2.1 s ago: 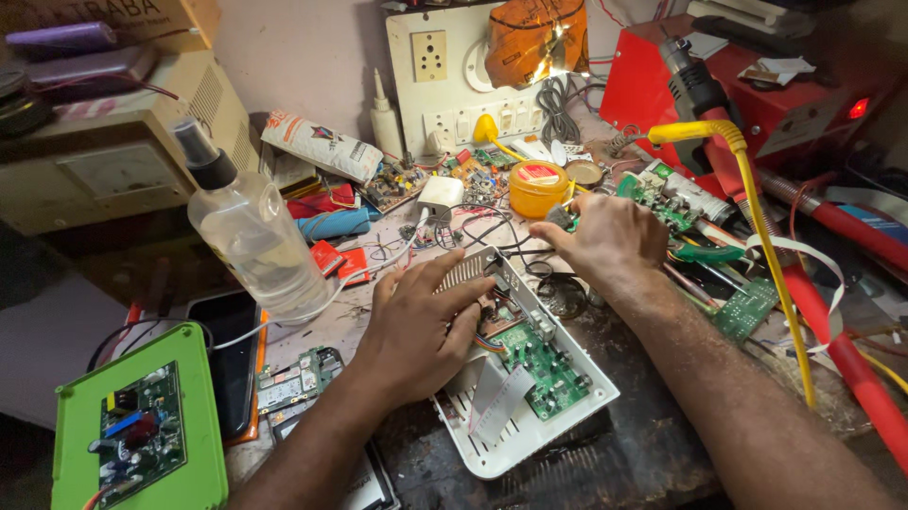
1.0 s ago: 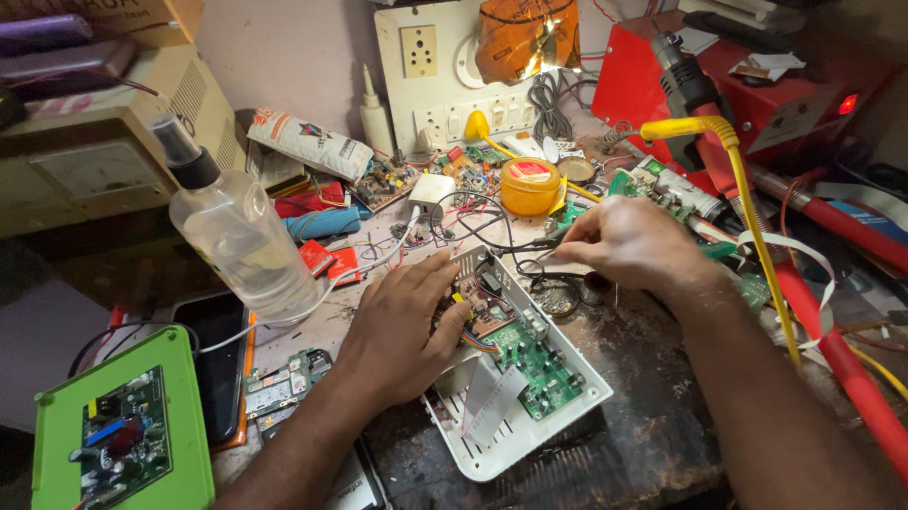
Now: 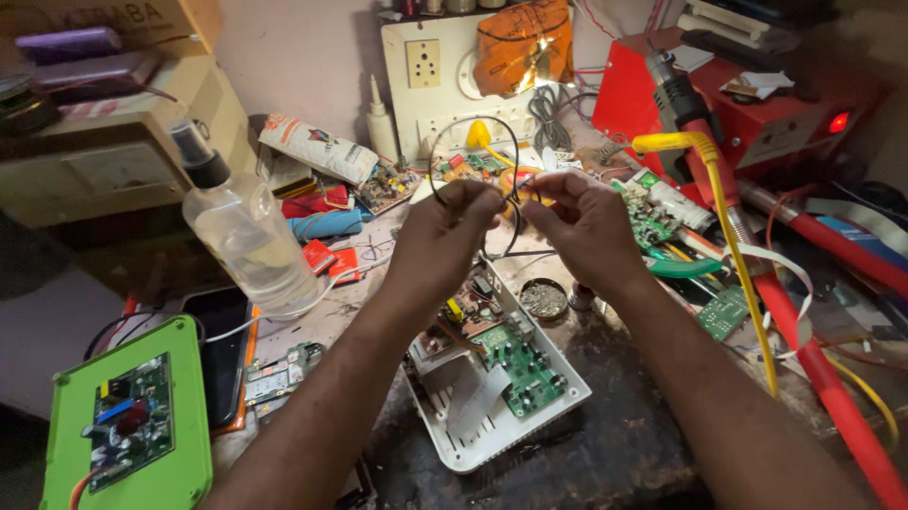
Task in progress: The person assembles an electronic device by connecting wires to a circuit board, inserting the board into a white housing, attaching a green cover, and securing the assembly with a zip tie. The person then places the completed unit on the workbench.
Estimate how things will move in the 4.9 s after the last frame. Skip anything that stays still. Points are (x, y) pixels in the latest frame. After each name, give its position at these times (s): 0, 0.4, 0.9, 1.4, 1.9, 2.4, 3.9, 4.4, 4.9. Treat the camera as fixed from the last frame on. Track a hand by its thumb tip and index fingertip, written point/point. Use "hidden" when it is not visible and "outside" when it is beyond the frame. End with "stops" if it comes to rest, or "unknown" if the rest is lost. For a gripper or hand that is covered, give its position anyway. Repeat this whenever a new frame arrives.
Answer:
black power cord: (499, 191) (529, 239) (508, 223) (469, 219) (508, 226) (508, 217) (524, 214) (513, 203) (564, 233)
left hand: (497, 195)/(504, 201) (488, 215)/(489, 251) (491, 191)/(482, 216) (441, 157)/(444, 143) (506, 206)/(502, 203) (497, 195)/(494, 201) (451, 167)/(442, 175) (497, 188)/(493, 188) (439, 172)/(452, 186)
right hand: (526, 210)/(530, 194) (603, 158)/(573, 122) (534, 231)/(517, 187) (511, 254)/(500, 229) (526, 216)/(522, 190) (517, 227)/(519, 202) (603, 165)/(630, 122) (514, 230)/(519, 171) (671, 157)/(638, 157)

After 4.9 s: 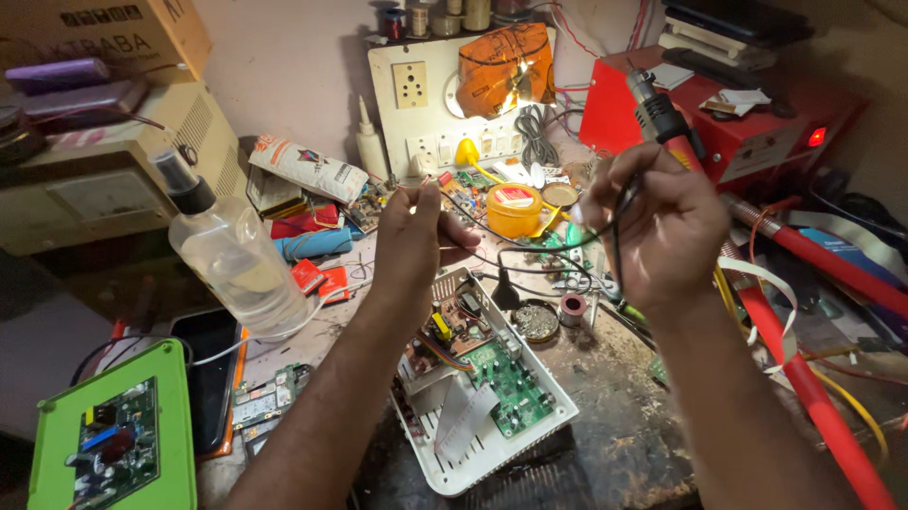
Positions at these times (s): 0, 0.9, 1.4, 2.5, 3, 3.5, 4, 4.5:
white device housing with circuit boards: (472, 382) (472, 382) (472, 382) (463, 379) (461, 377) (461, 380) (462, 420) (462, 420)
green plastic cover: (113, 432) (113, 432) (113, 432) (113, 432) (113, 432) (120, 431) (223, 399) (433, 337)
green circuit board with blue and yellow components: (116, 443) (116, 443) (116, 443) (115, 430) (255, 380) (242, 393) stops
black power cord: (553, 248) (511, 191) (499, 235) (602, 235) stops
left hand: (430, 188)/(442, 202) (430, 192)/(417, 184) (427, 235)/(420, 221) (162, 419)/(100, 404) (272, 380)/(190, 356) (141, 426)/(82, 401) unknown
right hand: (655, 172)/(622, 173) (589, 200)/(591, 202) (582, 210)/(580, 193) (470, 296)/(474, 279) (472, 289)/(475, 273) (470, 288)/(473, 272) (510, 214)/(476, 234) (506, 281)/(473, 266)

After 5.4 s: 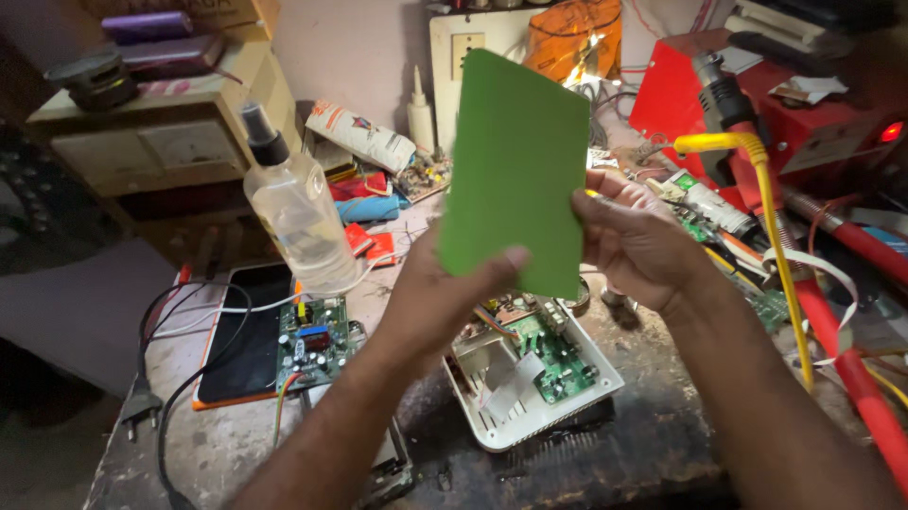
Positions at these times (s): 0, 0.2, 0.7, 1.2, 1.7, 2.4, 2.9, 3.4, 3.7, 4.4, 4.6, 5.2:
white device housing with circuit boards: (525, 368) (525, 368) (525, 368) (525, 368) (510, 365) (513, 364) (500, 365) (497, 365) (494, 366) (572, 314) (598, 256) (573, 230)
green plastic cover: (516, 176) (529, 269) (524, 335) (522, 336) (521, 335) (504, 353) (481, 364) (475, 367) (471, 369) (504, 335) (539, 304) (561, 285)
left hand: (492, 235)/(497, 205) (412, 203)/(430, 208) (441, 272)/(440, 262) (441, 276)/(434, 262) (441, 281)/(426, 268) (496, 328)/(453, 249) (483, 313)/(450, 249) (510, 275)/(473, 245) (498, 279)/(470, 256) (495, 231)/(446, 228) (492, 212)/(463, 214) (515, 258)/(477, 216)
right hand: (583, 195)/(561, 180) (581, 224)/(555, 219) (562, 295)/(537, 274) (561, 307)/(542, 277) (554, 304)/(547, 282) (551, 442)/(569, 348) (530, 455)/(544, 385) (525, 457)/(529, 385) (526, 457)/(531, 382) (539, 407)/(565, 327) (607, 342)/(628, 255) (654, 269)/(651, 202)

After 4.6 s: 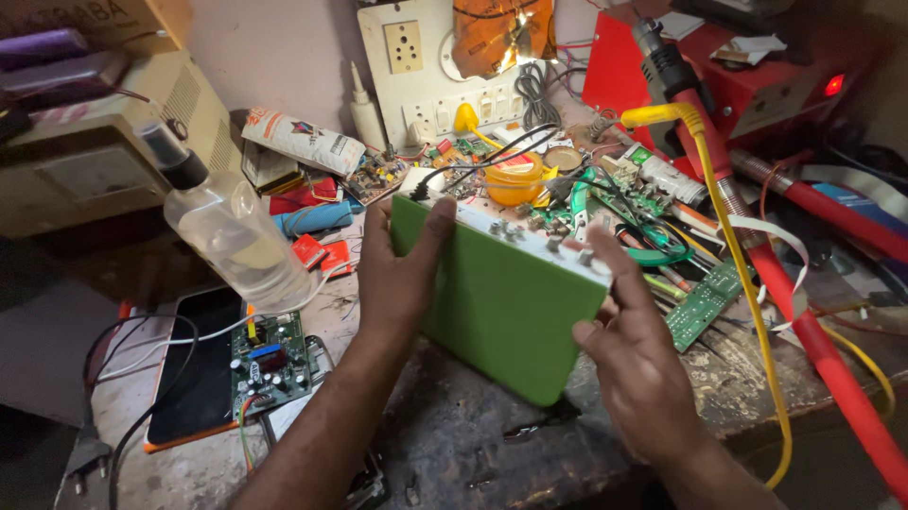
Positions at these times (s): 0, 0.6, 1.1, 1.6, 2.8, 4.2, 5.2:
white device housing with circuit boards: (508, 262) (523, 228) (533, 228) (538, 219) (550, 228) stops
green plastic cover: (494, 302) (525, 277) (535, 278) (540, 277) (553, 286) (548, 279) (551, 278)
left hand: (449, 206)/(424, 211) (476, 252)/(437, 212) (482, 273)/(454, 202) (481, 253)/(468, 209) (441, 249)/(476, 205) (447, 294)/(472, 211) (473, 274)/(470, 220)
right hand: (575, 327)/(589, 236) (616, 248)/(608, 180) (635, 236)/(618, 186) (604, 242)/(621, 181) (605, 293)/(629, 236) (598, 281)/(621, 228) (633, 251)/(660, 174)

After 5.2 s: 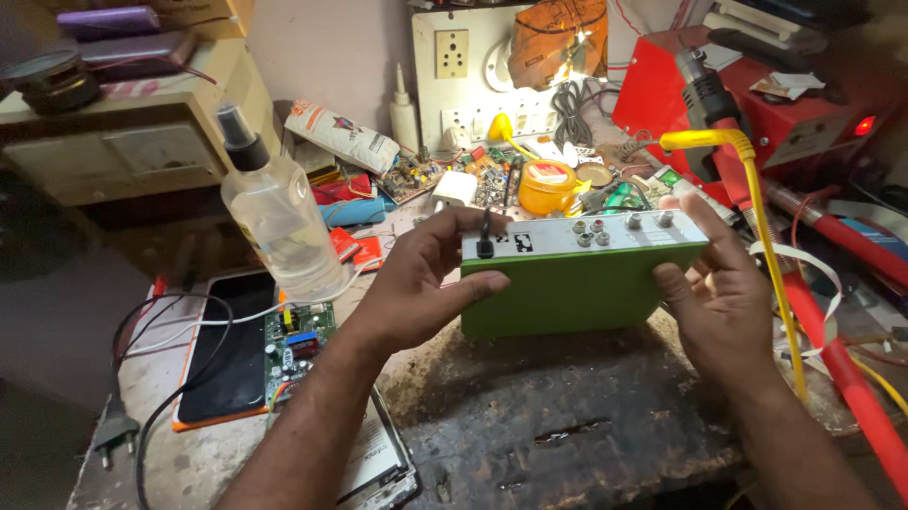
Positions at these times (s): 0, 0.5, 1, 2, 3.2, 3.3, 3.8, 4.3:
white device housing with circuit boards: (582, 239) (545, 225) (546, 224) (553, 225) (564, 223) (563, 225) (561, 229) (564, 233)
green plastic cover: (575, 290) (540, 289) (543, 291) (548, 292) (559, 290) stops
left hand: (500, 280)/(499, 227) (483, 238)/(460, 209) (506, 259)/(465, 222) (510, 277)/(474, 221) (512, 283)/(486, 224) (511, 278)/(486, 225) (511, 276)/(484, 223) (517, 272)/(491, 226)
right hand: (655, 271)/(687, 198) (605, 313)/(673, 200) (603, 295)/(669, 218) (611, 297)/(677, 228) (654, 267)/(676, 220) (655, 262)/(676, 225) (646, 265)/(684, 198) (660, 222)/(643, 265)

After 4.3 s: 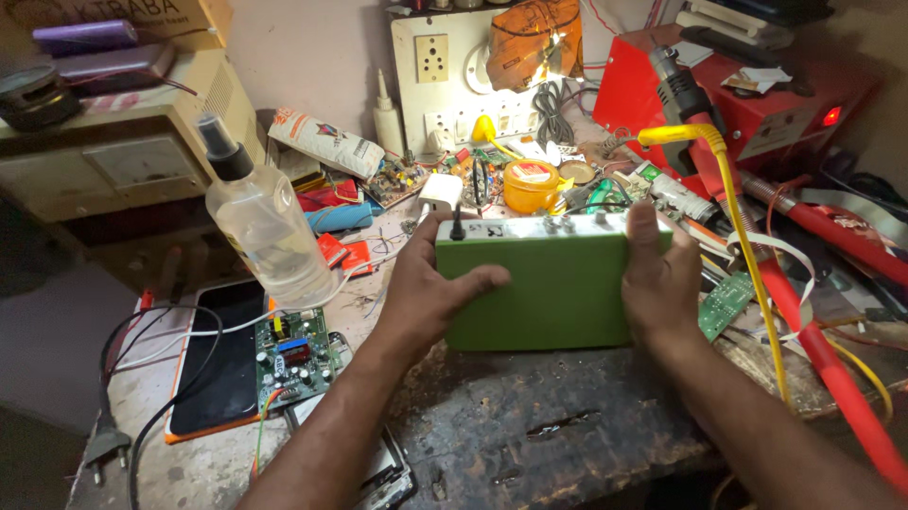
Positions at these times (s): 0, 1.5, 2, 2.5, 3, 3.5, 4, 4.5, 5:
white device housing with circuit boards: (550, 231) (597, 241) (599, 244) (588, 244) (595, 245) (596, 233) (548, 236) (599, 220) (607, 223)
green plastic cover: (546, 292) (592, 285) (593, 283) (585, 283) (590, 284) (592, 276) (542, 288) (575, 283) (575, 283)
left hand: (506, 271)/(478, 226) (520, 293)/(516, 223) (513, 291)/(512, 232) (474, 269)/(507, 229) (478, 288)/(506, 223) (499, 266)/(493, 202) (493, 275)/(487, 215) (497, 277)/(489, 212) (496, 264)/(498, 215)
right hand: (643, 216)/(629, 259) (631, 295)/(651, 212) (625, 294)/(641, 230) (616, 298)/(627, 247) (624, 293)/(644, 245) (625, 289)/(645, 239) (556, 309)/(581, 242) (498, 277)/(500, 243) (505, 277)/(501, 247)

